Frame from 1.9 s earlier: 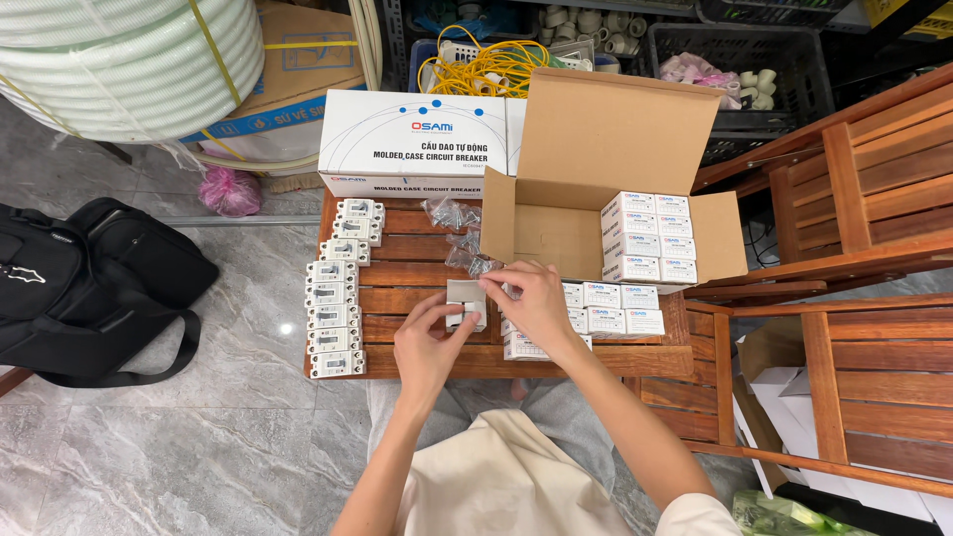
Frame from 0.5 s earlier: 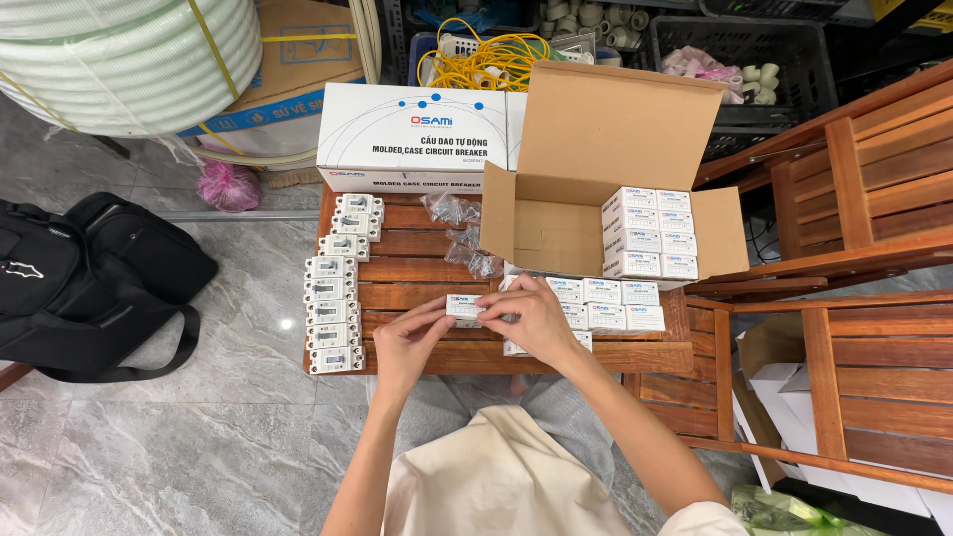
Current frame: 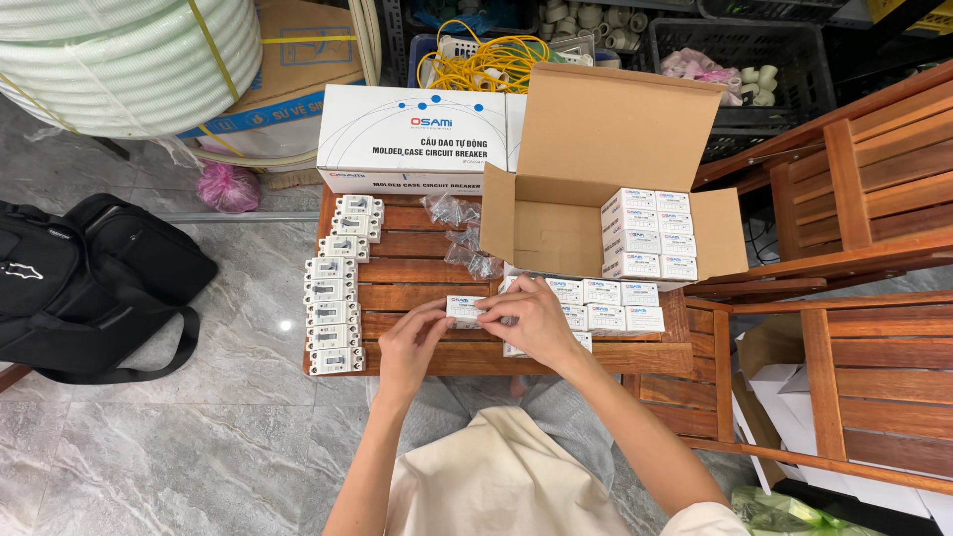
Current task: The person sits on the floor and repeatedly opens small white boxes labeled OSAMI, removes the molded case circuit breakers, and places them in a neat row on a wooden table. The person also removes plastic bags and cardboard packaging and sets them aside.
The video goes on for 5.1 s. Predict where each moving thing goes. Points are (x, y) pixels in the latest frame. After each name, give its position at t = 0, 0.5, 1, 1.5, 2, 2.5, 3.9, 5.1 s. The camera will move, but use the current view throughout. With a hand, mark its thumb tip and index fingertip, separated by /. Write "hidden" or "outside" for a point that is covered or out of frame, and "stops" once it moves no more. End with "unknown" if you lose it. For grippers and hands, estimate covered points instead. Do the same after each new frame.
small white OSAMI box: (466, 311) (465, 310) (467, 313) (467, 312) (467, 310) (467, 309) (468, 311) (594, 341)
left hand: (451, 318)/(448, 315) (455, 317)/(449, 316) (456, 317)/(450, 320) (453, 310)/(449, 321) (454, 308)/(453, 313) (450, 308)/(451, 311) (456, 318)/(461, 319) (527, 371)/(483, 288)
right hand: (480, 320)/(482, 322) (481, 319)/(481, 321) (483, 319)/(483, 322) (483, 319)/(483, 320) (484, 316)/(479, 316) (484, 316)/(479, 317) (482, 319)/(484, 324) (610, 361)/(595, 324)

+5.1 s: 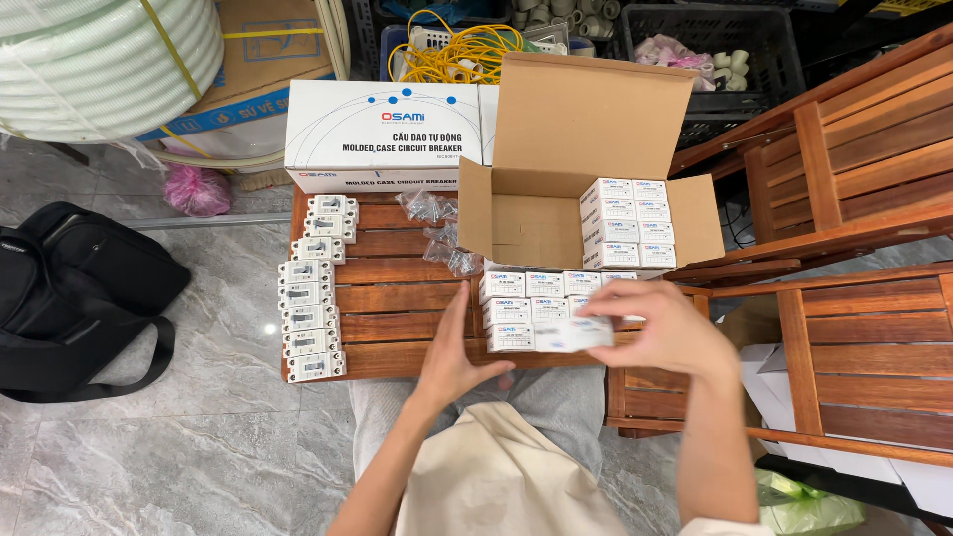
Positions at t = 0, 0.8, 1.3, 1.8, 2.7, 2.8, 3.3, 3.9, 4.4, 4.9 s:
small white OSAMI box: (616, 256) (616, 256) (616, 256) (611, 252) (571, 253) (571, 252) (579, 253) (598, 253) (519, 269) (472, 290)
left hand: (510, 366)/(463, 285) (520, 356)/(479, 287) (456, 309)/(455, 287) (431, 295)/(436, 292) (431, 298)/(434, 295) (431, 298)/(433, 295) (431, 298)/(434, 296) (432, 296)/(435, 295) (484, 312)/(462, 277) (462, 310)/(446, 279)
right hand: (591, 353)/(575, 316) (595, 350)/(602, 330) (555, 289)/(566, 291) (608, 232)/(629, 226) (566, 248)/(605, 227) (567, 247)/(606, 229) (565, 252)/(616, 225) (583, 250)/(633, 227) (530, 270)/(547, 244) (481, 312)/(476, 265)

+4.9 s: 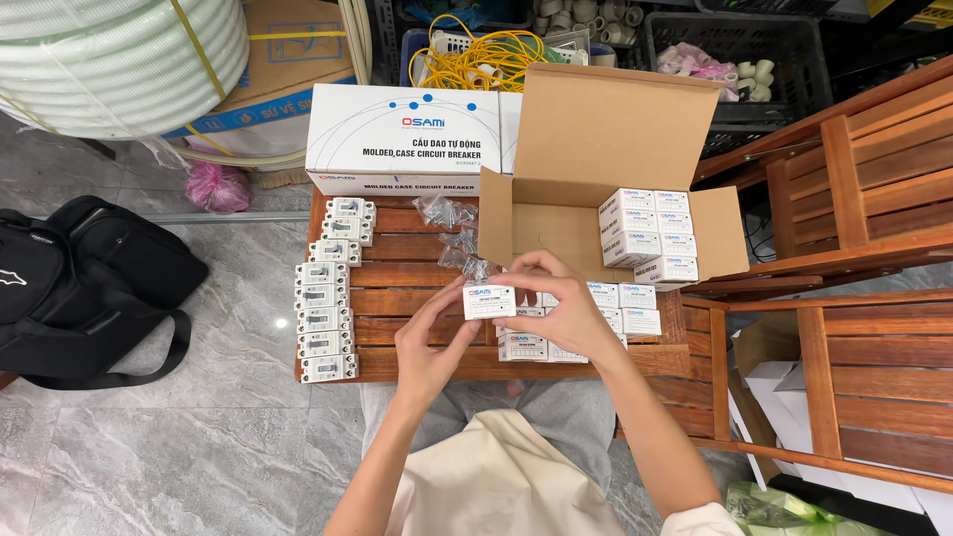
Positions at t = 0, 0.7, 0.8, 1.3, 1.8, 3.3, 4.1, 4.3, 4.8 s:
small white OSAMI box: (490, 301) (504, 330) (504, 330) (505, 346) (497, 330) (453, 318) (447, 319) (446, 319) (458, 322)
left hand: (478, 320)/(464, 288) (482, 351)/(476, 306) (481, 349)/(475, 307) (466, 362)/(481, 311) (448, 320)/(448, 291) (458, 335)/(441, 301) (463, 341)/(439, 291) (448, 323)/(436, 292) (447, 350)/(448, 304)
right hand: (497, 322)/(494, 275) (488, 334)/(475, 306) (487, 334)/(474, 305) (491, 350)/(480, 322) (494, 340)/(484, 299) (460, 338)/(456, 291) (476, 314)/(464, 295) (474, 319)/(464, 300) (491, 303)/(471, 282)

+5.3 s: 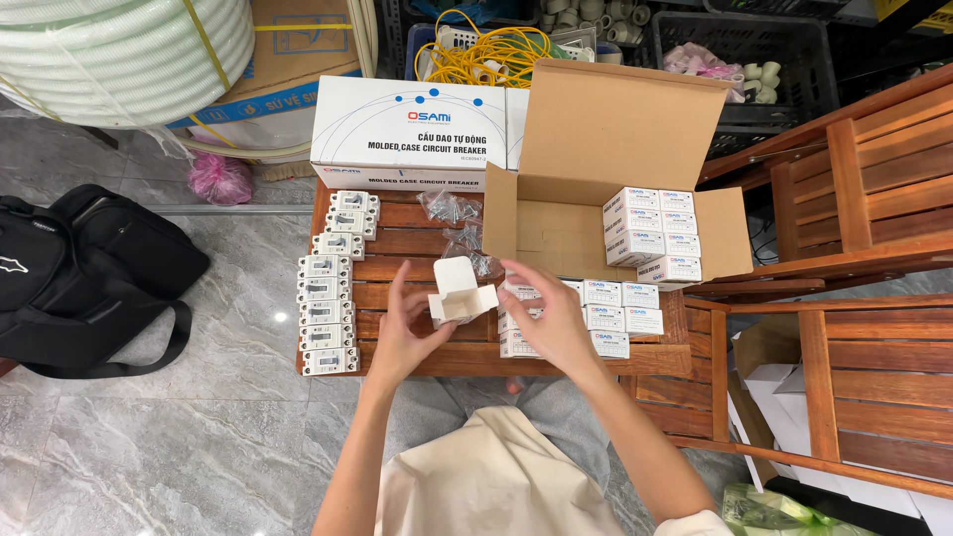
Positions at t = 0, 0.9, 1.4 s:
left hand: (454, 327)/(407, 262) (450, 262)/(438, 255) (370, 220)/(349, 209)
right hand: (502, 297)/(502, 263) (528, 281)/(526, 252) (522, 280)/(521, 253)

